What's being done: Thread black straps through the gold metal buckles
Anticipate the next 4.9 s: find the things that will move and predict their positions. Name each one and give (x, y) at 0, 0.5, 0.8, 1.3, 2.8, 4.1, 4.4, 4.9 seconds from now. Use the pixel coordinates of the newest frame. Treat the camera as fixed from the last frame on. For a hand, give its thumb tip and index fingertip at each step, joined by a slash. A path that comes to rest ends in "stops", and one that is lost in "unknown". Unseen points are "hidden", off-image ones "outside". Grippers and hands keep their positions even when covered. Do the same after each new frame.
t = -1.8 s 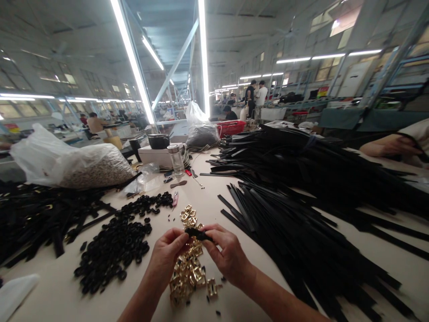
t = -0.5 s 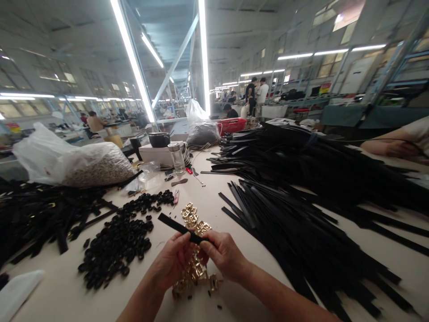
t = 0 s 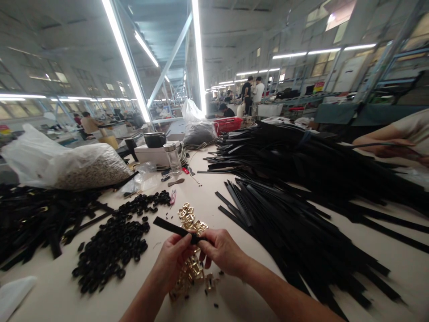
black strap with gold buckle: (177, 230) (179, 229) (179, 232) (174, 241) hidden hidden (58, 262) (58, 262)
black strap: (235, 221) (235, 221) (235, 221) (235, 221) (235, 221) (230, 220) (221, 223) (214, 253)
left hand: (192, 235)/(194, 232) (195, 235)/(195, 234) (194, 237)/(196, 235) (192, 239)/(195, 241) unknown
right hand: (196, 242)/(195, 249) (198, 243)/(195, 247) (196, 248)/(193, 253) (197, 254)/(193, 259) (214, 217)/(212, 215) (230, 217)/(228, 219) (218, 217)/(217, 224) (198, 238)/(197, 250)

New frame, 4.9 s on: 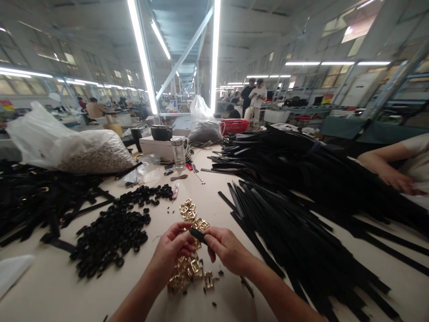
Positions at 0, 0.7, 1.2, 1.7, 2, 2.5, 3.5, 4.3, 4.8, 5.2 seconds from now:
black strap: (218, 253) (218, 259) (214, 242) (217, 248) (234, 240) (224, 241) (218, 248) (217, 247) (219, 248) (206, 241)
left hand: (192, 231)/(190, 227) (188, 230)/(188, 224) (193, 232)/(189, 231) (196, 238)/(198, 239) (183, 245)/(190, 266) (220, 268)/(219, 281) unknown
right hand: (202, 236)/(200, 248) (200, 245)/(194, 250) (196, 243)/(196, 240) (200, 242)/(200, 244) (223, 209)/(217, 214) (220, 215)/(220, 211) (214, 219)/(208, 218) (222, 214)/(213, 213) (213, 224)/(204, 217) (210, 241)/(198, 232)

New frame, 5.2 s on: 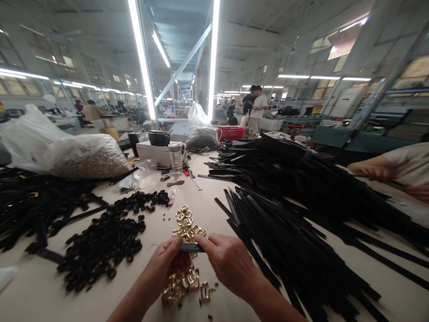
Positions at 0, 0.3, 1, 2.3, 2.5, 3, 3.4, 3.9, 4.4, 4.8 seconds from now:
black strap: (203, 249) (206, 253) (216, 250) (218, 233) (218, 229) (220, 230) (219, 231) (216, 234) (214, 252) (214, 251)
small black keeper loop: hidden hidden hidden hidden hidden hidden (146, 214) (147, 206) (186, 244) (187, 244)
left hand: (183, 236)/(189, 250) (192, 243)/(191, 254) (194, 245)/(193, 253) (195, 280)/(203, 283) (197, 277)/(210, 270) (175, 240)/(175, 243) (144, 219)/(149, 218) (148, 210)/(149, 211) (185, 241)/(181, 239) (186, 243)/(185, 238)
right hand: (206, 249)/(194, 239) (195, 261)/(192, 240) (196, 251)/(194, 245) (208, 231)/(207, 232) (210, 228)/(208, 230) (211, 227)/(209, 229) (210, 228)/(207, 230) (208, 232)/(206, 232) (197, 248)/(194, 246) (196, 248)/(192, 246)

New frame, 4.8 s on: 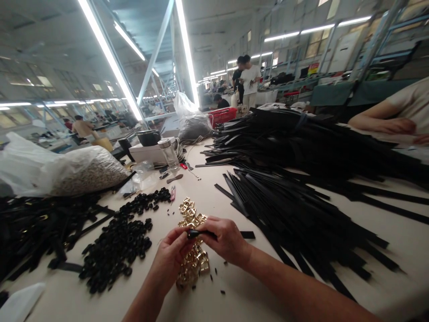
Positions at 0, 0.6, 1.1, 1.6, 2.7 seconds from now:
black strap: (217, 234) (220, 236) (220, 239) (221, 222) (222, 225)
small black keeper loop: (190, 233) (195, 238) (199, 240) hidden hidden
left hand: (188, 233)/(187, 228) (195, 240)/(192, 236) (198, 241)/(193, 242) (182, 236)/(181, 236) (204, 253)/(206, 260)
right hand: (199, 236)/(195, 235) (197, 241)/(197, 239) (194, 249)/(195, 238) (210, 220)/(206, 222) (208, 222)/(205, 223)

